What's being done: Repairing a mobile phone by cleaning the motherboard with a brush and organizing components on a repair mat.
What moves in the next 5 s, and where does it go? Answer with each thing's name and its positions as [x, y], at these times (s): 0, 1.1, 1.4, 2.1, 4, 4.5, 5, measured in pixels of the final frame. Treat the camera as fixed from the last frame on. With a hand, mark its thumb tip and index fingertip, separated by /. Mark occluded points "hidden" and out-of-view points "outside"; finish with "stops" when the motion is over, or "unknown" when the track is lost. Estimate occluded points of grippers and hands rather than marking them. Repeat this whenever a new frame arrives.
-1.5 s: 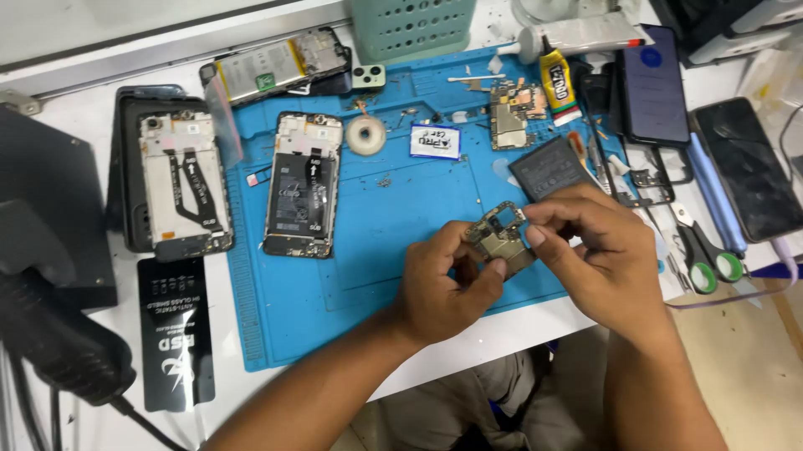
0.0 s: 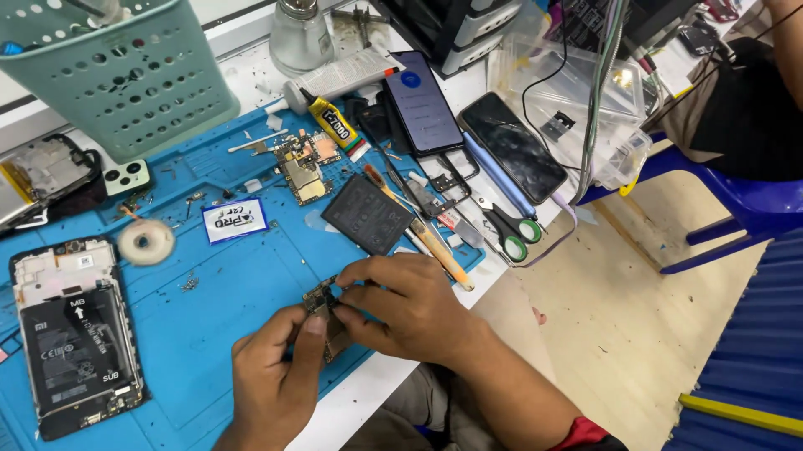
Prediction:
phone motherboard: [325, 318] [328, 304] [324, 302] [334, 300] [318, 325] [321, 322] [309, 332]
black smartphone with setup screen: [423, 103] [423, 103] [423, 103] [423, 103] hidden [437, 92] [472, 102]
left hand: [318, 319]/[319, 351] [341, 336]/[336, 304] [340, 332]/[345, 310] [347, 334]/[342, 302] [319, 330]/[320, 302] [309, 329]/[310, 337] outside
right hand: [337, 307]/[349, 299] [343, 294]/[346, 283] stops

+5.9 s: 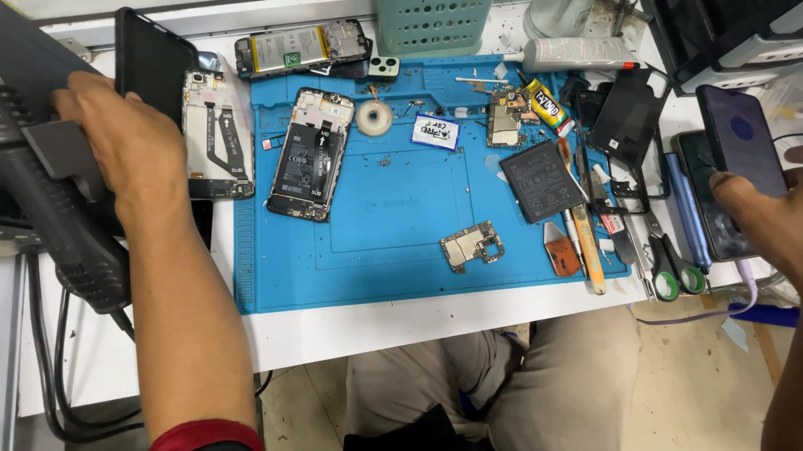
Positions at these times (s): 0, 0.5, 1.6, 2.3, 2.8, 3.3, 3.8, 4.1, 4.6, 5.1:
black smartphone with setup screen: [743, 144] [728, 149] [632, 210] [612, 239] [561, 253] [534, 233] [509, 211] [498, 208] [498, 203] [505, 213]
black phone case: [153, 69] [147, 49] [504, 236] [494, 200] [514, 230] [485, 213] [495, 220] [491, 219] [489, 209] [498, 219]
left hand: [128, 110]/[115, 96] [123, 107]/[99, 61] [473, 209]/[493, 192] [521, 213]/[528, 153] [492, 177]/[557, 188] [535, 239]/[547, 192] [486, 193]/[528, 171] [480, 186]/[519, 171] [487, 187]/[518, 164] [506, 209]/[539, 185]
right hand: [720, 172]/[772, 170] [724, 187]/[764, 176] [693, 256]/[604, 183] [678, 279]/[590, 215] [560, 317]/[566, 242] [518, 296]/[557, 223] [581, 275]/[571, 229] [579, 260]/[543, 270] [540, 281]/[541, 242] [496, 310]/[573, 229]

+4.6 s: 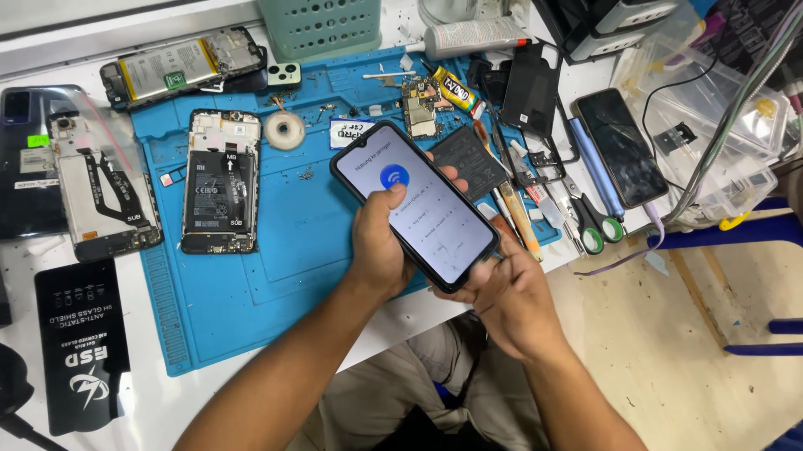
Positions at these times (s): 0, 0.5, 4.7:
opened phone body with black battery: [221, 182] [221, 182] [223, 154]
left hand: [405, 189]/[433, 159] [427, 208]/[454, 178] [273, 172]/[174, 144]
right hand: [474, 272]/[469, 232] [440, 308]/[496, 212] unknown

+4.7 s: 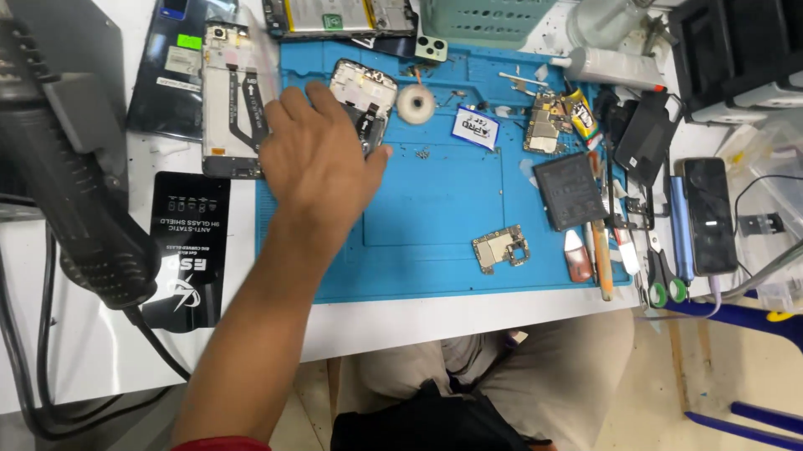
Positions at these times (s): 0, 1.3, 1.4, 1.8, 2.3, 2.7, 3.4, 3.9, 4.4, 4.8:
phone motherboard: [501, 249] [509, 253] [514, 255] [578, 274] [597, 260] [572, 235] [535, 237] [530, 237] [551, 242] [549, 242]
opened phone body with black battery: [355, 119] [423, 202] [440, 214] [469, 236] [478, 237] [476, 239] [476, 228] stops
left hand: [391, 149]/[315, 95] [452, 234]/[396, 176] [466, 245]/[415, 188] [481, 276]/[453, 200] [473, 279]/[459, 207] [477, 275]/[468, 204] [521, 247]/[526, 213] [509, 243]/[510, 229] [532, 253]/[527, 251] [533, 255]/[528, 252]

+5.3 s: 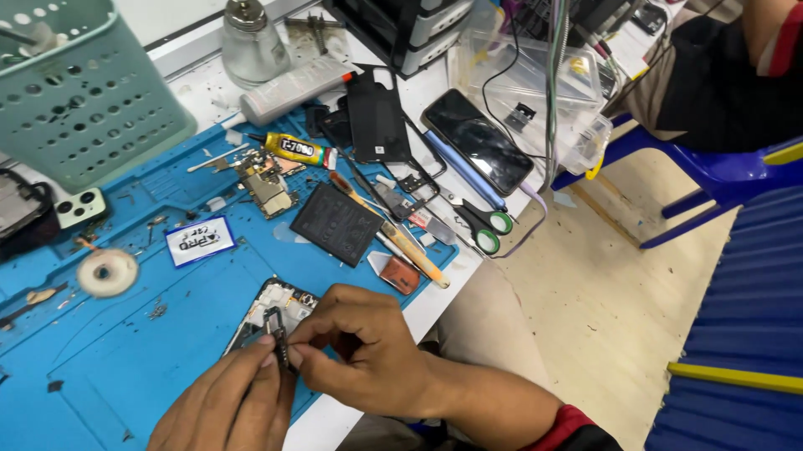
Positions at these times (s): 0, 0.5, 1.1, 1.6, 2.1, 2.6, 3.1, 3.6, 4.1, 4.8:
phone motherboard: [279, 341] [283, 343] [286, 339] [289, 342] [288, 340] [284, 333] [144, 345] outside outside outside
tiny camera module: hidden hidden hidden hidden hidden [321, 327] [334, 256] [147, 301] [111, 332] [342, 136]
left hand: [287, 365]/[276, 355] [280, 352]/[280, 358] [277, 359]/[279, 370] [274, 361]/[277, 376] [266, 366]/[277, 374] [251, 357]/[252, 371] [137, 350]/[127, 355] outside outside outside
right hand: [290, 349]/[288, 341] [303, 350]/[296, 351] [315, 347]/[314, 362] [318, 343]/[322, 361] [321, 339]/[328, 352] [340, 325]/[346, 335] [345, 261]/[348, 267] [170, 293]/[174, 306] [135, 316]/[136, 328] [351, 143]/[352, 148]

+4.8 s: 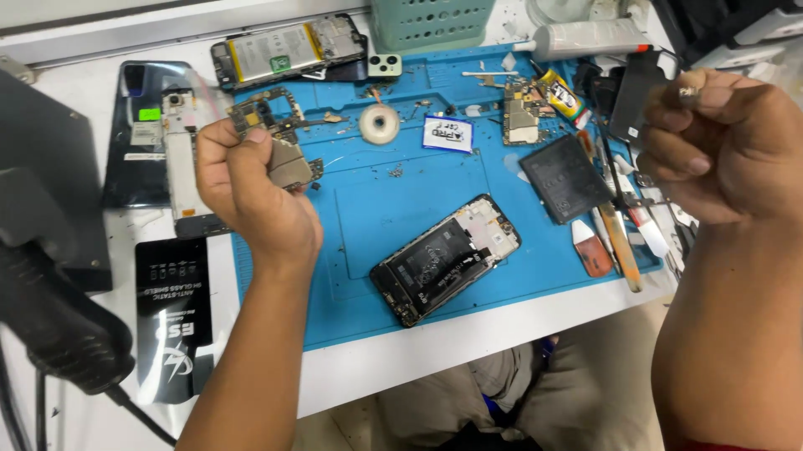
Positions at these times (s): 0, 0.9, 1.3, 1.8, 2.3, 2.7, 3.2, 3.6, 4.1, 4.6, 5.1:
phone motherboard: [277, 140] [311, 151] [313, 153] [319, 154] [320, 154] [321, 153] [381, 161] [419, 184] [431, 188] [434, 191] [445, 180]
tiny camera module: [686, 91] [464, 79] [464, 80] [468, 93] hidden hidden hidden hidden hidden hidden hidden
left hand: [256, 138]/[252, 146] [296, 147]/[289, 150] [297, 146]/[291, 151] [305, 146]/[299, 151] [307, 146]/[300, 151] [307, 148]/[300, 151] [373, 154]/[364, 155] [414, 179]/[404, 177] [431, 194]/[424, 190] [433, 194]/[429, 200] [431, 197]/[435, 212]
right hand: [689, 103]/[689, 107] [477, 104]/[486, 115] [480, 87]/[490, 96] [484, 77]/[468, 81] [459, 117]/[446, 98] [460, 104]/[451, 103] [492, 78]/[478, 91] [459, 100]/[455, 97] [456, 159]/[462, 163] [454, 165]/[455, 178] [458, 167]/[456, 181]

